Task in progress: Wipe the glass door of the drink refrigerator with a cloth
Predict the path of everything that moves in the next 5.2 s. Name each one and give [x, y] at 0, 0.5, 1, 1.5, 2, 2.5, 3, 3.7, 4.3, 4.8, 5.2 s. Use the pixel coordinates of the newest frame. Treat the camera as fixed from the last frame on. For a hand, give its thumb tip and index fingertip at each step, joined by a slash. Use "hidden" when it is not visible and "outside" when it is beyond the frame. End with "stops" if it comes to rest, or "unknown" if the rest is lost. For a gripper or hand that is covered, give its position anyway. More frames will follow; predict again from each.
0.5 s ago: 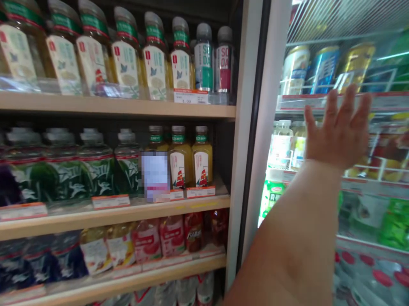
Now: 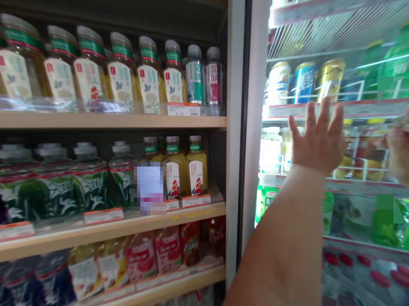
beige patterned cleaning cloth: hidden hidden outside outside outside outside [403, 119] [395, 122] [378, 134] [362, 145] outside

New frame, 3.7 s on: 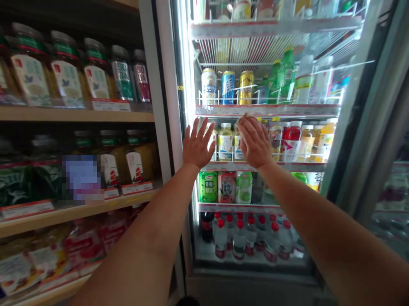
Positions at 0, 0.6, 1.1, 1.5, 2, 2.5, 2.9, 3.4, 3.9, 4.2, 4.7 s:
beige patterned cleaning cloth: [245, 124] [238, 132] [233, 139] [270, 106] [262, 105] [268, 112] [269, 116] [251, 128] [245, 134] [255, 130] [245, 138]
right hand: [242, 142]/[235, 125] [239, 147]/[231, 132] [236, 152]/[226, 139] [261, 127]/[257, 110] [254, 124]/[249, 105] [257, 132]/[255, 112] [257, 135]/[256, 115] [250, 144]/[245, 126] [246, 150]/[238, 135] [251, 147]/[247, 129] [245, 154]/[237, 140]

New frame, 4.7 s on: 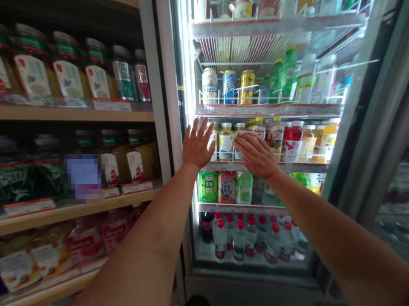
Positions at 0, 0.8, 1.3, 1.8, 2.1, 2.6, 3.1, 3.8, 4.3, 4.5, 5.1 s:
beige patterned cleaning cloth: [245, 138] [251, 138] [250, 137] [268, 133] [245, 128] [254, 98] [268, 112] [266, 109] [263, 120] [257, 116] [253, 106]
right hand: [246, 154]/[237, 140] [249, 151]/[241, 136] [250, 153]/[245, 138] [257, 149]/[257, 131] [249, 142]/[237, 127] [250, 120]/[243, 99] [259, 130]/[253, 111] [258, 131]/[252, 114] [259, 137]/[252, 119] [257, 134]/[249, 118] [246, 125]/[239, 103]

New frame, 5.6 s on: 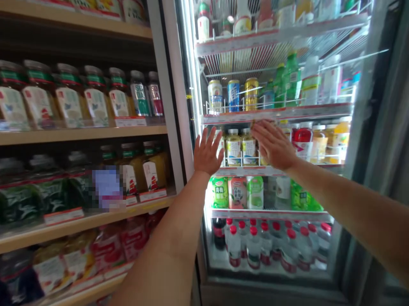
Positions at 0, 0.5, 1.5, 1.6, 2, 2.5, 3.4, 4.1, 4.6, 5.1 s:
beige patterned cleaning cloth: [259, 128] [286, 150] [279, 129] [282, 124] [260, 123] [253, 121] [324, 129] [303, 115] [268, 123] [243, 123]
right hand: [261, 142]/[253, 127] [289, 159]/[282, 146] [276, 148]/[269, 133] [275, 144]/[271, 127] [255, 141]/[245, 125] [246, 135]/[240, 116] [309, 142]/[308, 124] [300, 132]/[297, 115] [263, 140]/[255, 126] [238, 135]/[230, 120]

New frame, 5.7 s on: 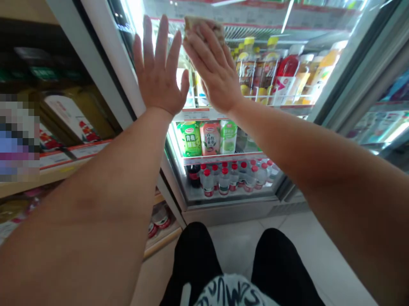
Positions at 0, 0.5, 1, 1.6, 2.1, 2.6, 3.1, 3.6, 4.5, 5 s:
beige patterned cleaning cloth: [204, 36] [220, 90] [263, 71] [356, 15] [350, 23] [284, 48] [252, 38] [211, 55] [181, 109] [185, 124]
left hand: [187, 75]/[181, 33] [184, 74]/[182, 31] [184, 76]/[182, 31] [180, 81]/[175, 33] [183, 80]/[178, 31] [184, 79]/[177, 32] [186, 83]/[176, 33] [187, 71]/[174, 30] [185, 113]/[188, 101] [190, 116]/[182, 89]
right hand: [205, 59]/[185, 35] [228, 107]/[208, 105] [260, 99]/[244, 87] [337, 44]/[345, 18] [326, 46]/[343, 17] [267, 87]/[259, 66] [242, 77]/[227, 56] [210, 81]/[193, 61] [252, 75]/[249, 40] [256, 78]/[250, 42]

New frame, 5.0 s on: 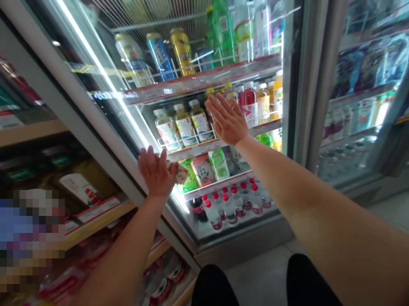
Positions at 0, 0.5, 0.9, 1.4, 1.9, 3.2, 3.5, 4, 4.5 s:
beige patterned cleaning cloth: [171, 170] [172, 158] [173, 148] [162, 126] [183, 105] [191, 107] [187, 128] [157, 143] [140, 115]
right hand: [217, 120]/[203, 101] [218, 119]/[204, 101] [224, 115]/[216, 96] [228, 114]/[237, 90] [234, 116]/[233, 93] stops

